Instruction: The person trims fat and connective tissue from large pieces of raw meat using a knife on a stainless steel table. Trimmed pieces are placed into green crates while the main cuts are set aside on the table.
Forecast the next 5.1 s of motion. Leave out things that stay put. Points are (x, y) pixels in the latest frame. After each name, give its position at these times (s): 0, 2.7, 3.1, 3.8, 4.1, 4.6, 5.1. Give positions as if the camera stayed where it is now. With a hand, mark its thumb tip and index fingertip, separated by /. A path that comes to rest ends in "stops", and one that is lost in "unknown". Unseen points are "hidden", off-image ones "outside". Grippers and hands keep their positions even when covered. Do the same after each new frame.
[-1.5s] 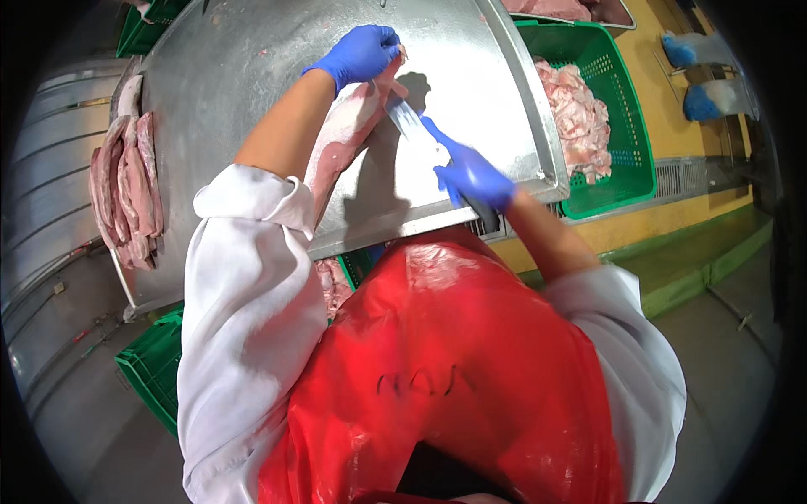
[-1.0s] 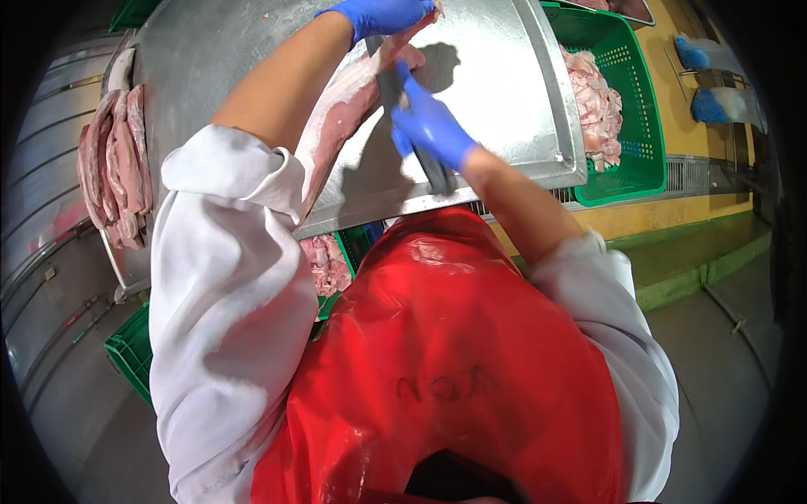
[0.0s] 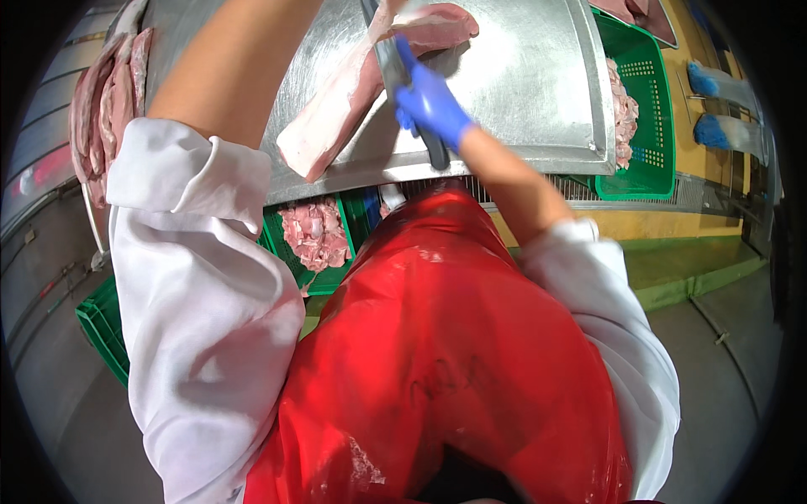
black-handled knife: (398, 78) (272, 151) (238, 182) (516, 102) (505, 121) (494, 121) (514, 114)
long raw pork loin: (359, 78) (324, 94) stops
long pale fat strip: (382, 19) hidden (76, 243) (470, 26) (480, 27) (470, 41) (453, 52)
right hand: (396, 90)/(406, 42) (275, 173)/(269, 149) (243, 199)/(223, 165) (539, 139)/(527, 91) (531, 134)/(501, 103) (533, 135)/(495, 101) (561, 126)/(513, 95)

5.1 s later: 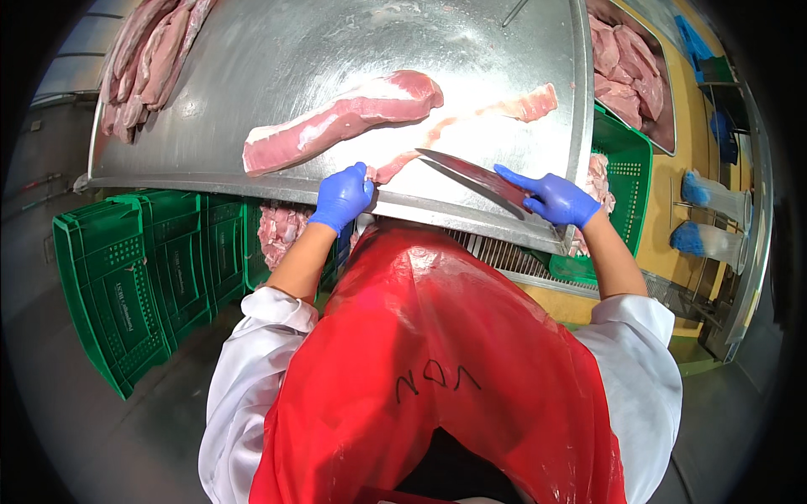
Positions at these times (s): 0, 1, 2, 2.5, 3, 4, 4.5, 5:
black-handled knife: (492, 184) (540, 106) (487, 76) (468, 113) (483, 197) (441, 72) (420, 123) (410, 123)
long raw pork loin: (343, 120) (343, 120) (375, 105) (370, 108) (375, 104) (395, 96) (377, 99) (369, 101)
long pale fat strip: (460, 117) (489, 124) (562, 142) stops
left hand: (370, 180)/(362, 177) (259, 232)/(235, 216) (376, 129)/(356, 88) (348, 142)/(340, 106) (366, 119)/(347, 90) (430, 54)/(417, 55) (426, 47)/(418, 50) (432, 42)/(426, 45)
right hand: (529, 204)/(496, 168) (534, 97)/(558, 89) (483, 82)/(500, 54) (463, 119)/(485, 89) (478, 225)/(502, 184) (436, 83)/(450, 55) (419, 118)/(432, 81) (405, 115)/(418, 91)

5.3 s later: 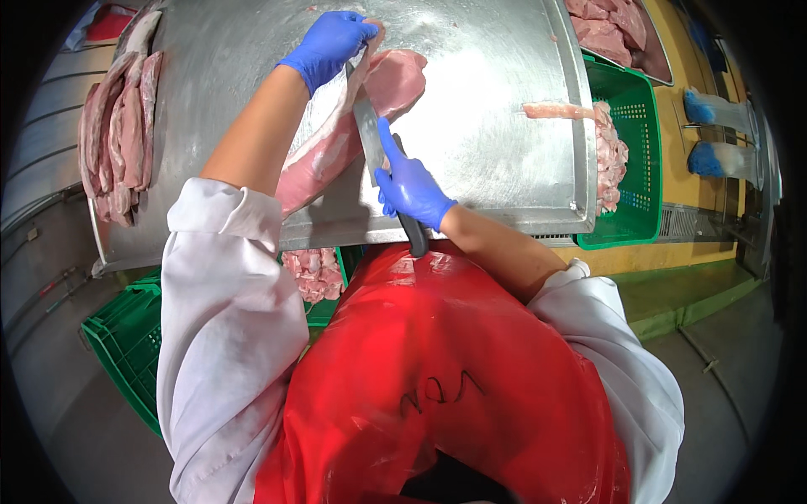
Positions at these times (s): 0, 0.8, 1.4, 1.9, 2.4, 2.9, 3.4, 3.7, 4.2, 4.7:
black-handled knife: (381, 164) (350, 132) (345, 183) (282, 159) (254, 197) (265, 214) (457, 136) (367, 68) (398, 99) (444, 193)
long raw pork loin: (335, 132) (307, 131) (307, 131) (307, 131) (307, 131) (307, 131) (307, 131) (317, 116) (339, 124) (339, 124)
wide strip of fat and membrane: (363, 57) (328, 62) (256, 110) (193, 159) hidden hidden hidden hidden hidden hidden
left hand: (378, 32)/(373, 36) (323, 14)/(325, 23) (227, 20)/(231, 26) (118, 53)/(122, 59) unknown
right hand: (374, 152)/(382, 102) (350, 140)/(343, 97) (356, 186)/(336, 148) (297, 175)/(276, 137) (255, 209)/(243, 165) (280, 217)/(246, 173) (448, 149)/(455, 100) (373, 81)/(361, 45) (409, 109)/(388, 70) (464, 210)/(450, 156)

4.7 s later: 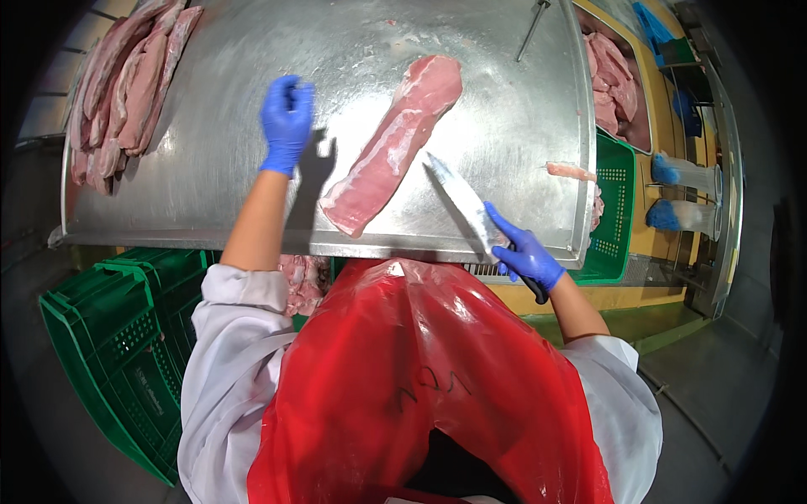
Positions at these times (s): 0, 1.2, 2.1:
black-handled knife: (482, 224) (419, 180) (355, 203)
thin pink strip of tissue: hidden (373, 109) (296, 154)
left hand: (318, 91)/(307, 83) (376, 83)/(372, 87) (266, 124)/(269, 111)
right hand: (497, 241)/(491, 194) (429, 188)/(411, 148) (376, 212)/(352, 175)

